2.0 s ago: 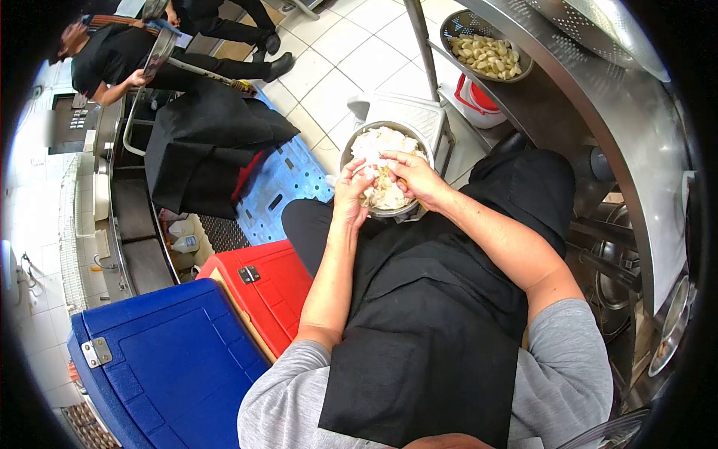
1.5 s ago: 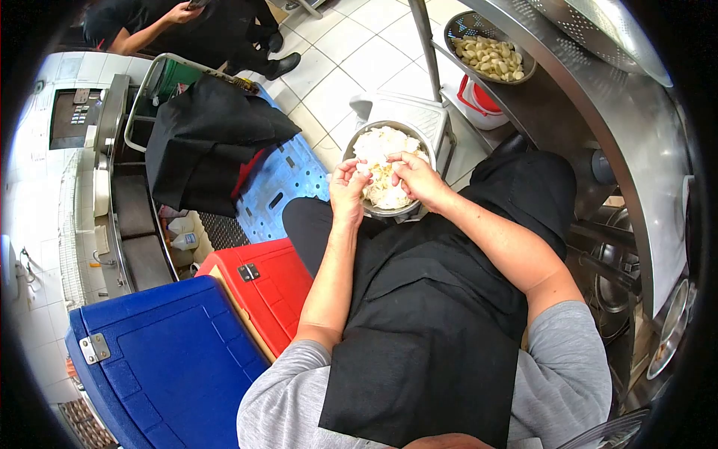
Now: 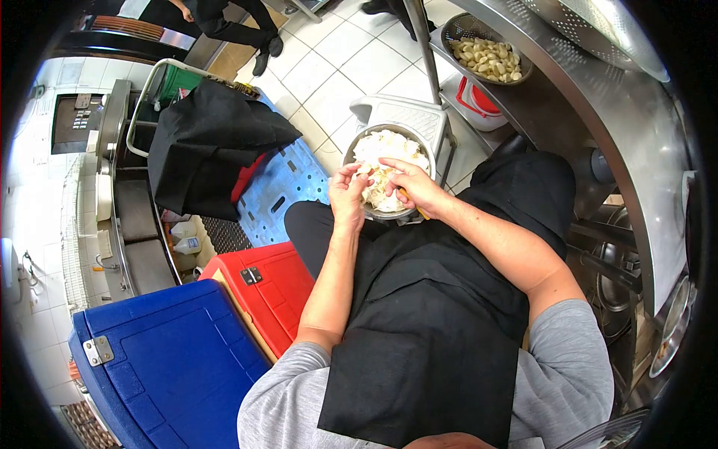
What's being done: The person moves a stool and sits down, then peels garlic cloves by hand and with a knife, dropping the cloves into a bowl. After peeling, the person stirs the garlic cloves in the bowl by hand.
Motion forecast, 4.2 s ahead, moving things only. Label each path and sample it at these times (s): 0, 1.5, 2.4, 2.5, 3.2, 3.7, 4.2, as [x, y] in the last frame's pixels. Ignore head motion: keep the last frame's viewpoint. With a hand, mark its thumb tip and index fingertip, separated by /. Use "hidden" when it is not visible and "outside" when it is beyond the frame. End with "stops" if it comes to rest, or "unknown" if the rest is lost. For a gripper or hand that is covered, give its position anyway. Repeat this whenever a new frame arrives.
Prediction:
small knife with yellow handle: [396, 189] [386, 170] [401, 189] [401, 189] [391, 188] stops
handful of garlic cloves: [362, 174] [363, 176] [366, 192] [364, 192] [367, 195] stops

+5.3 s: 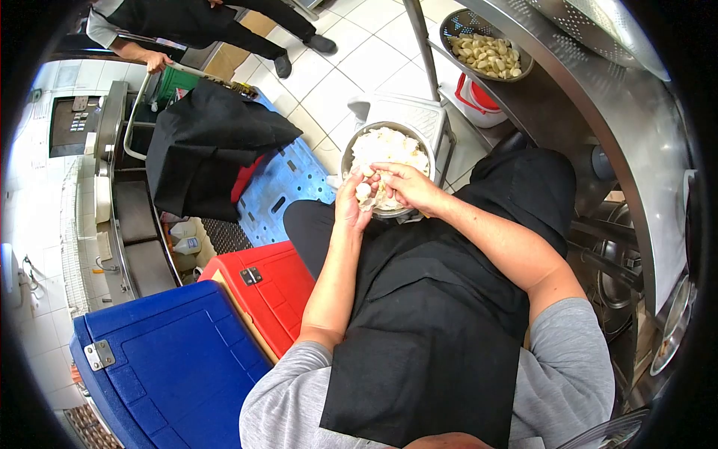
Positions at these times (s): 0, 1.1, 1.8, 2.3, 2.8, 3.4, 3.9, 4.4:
small knife with yellow handle: [390, 185] [395, 169] [400, 161] [401, 161] [460, 119] [399, 169] [398, 167] [406, 160]
handful of garlic cloves: [365, 191] [363, 194] [370, 192] [384, 185] [381, 175] [375, 171] [374, 173] [369, 181]
single garlic clove: [367, 171] [366, 175] [375, 174] [389, 165] hidden hidden hidden hidden
left hand: [359, 172]/[367, 166] [358, 176]/[366, 168] [368, 176]/[371, 167] [382, 169]/[386, 164] [377, 175]/[381, 159] [380, 181]/[376, 150] [373, 176]/[378, 156] [368, 175]/[371, 165]
right hand: [386, 178]/[373, 166] [392, 176]/[393, 173] [401, 171]/[400, 168] [386, 169]/[390, 165] [441, 101]/[449, 86] [382, 179]/[381, 168] [385, 171]/[383, 166] [391, 157]/[390, 158]

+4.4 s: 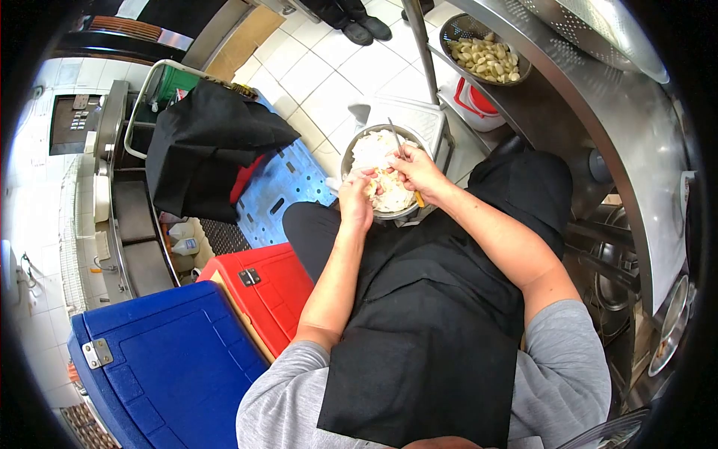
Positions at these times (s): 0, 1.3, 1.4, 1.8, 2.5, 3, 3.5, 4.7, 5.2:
small knife with yellow handle: [405, 163] [402, 170] [401, 171] [394, 172] [389, 177] stops
right hand: [390, 160]/[389, 161] [386, 175]/[391, 172] [385, 175]/[390, 172] [386, 179]/[390, 176] [383, 171]/[375, 165] [384, 179]/[371, 168] stops

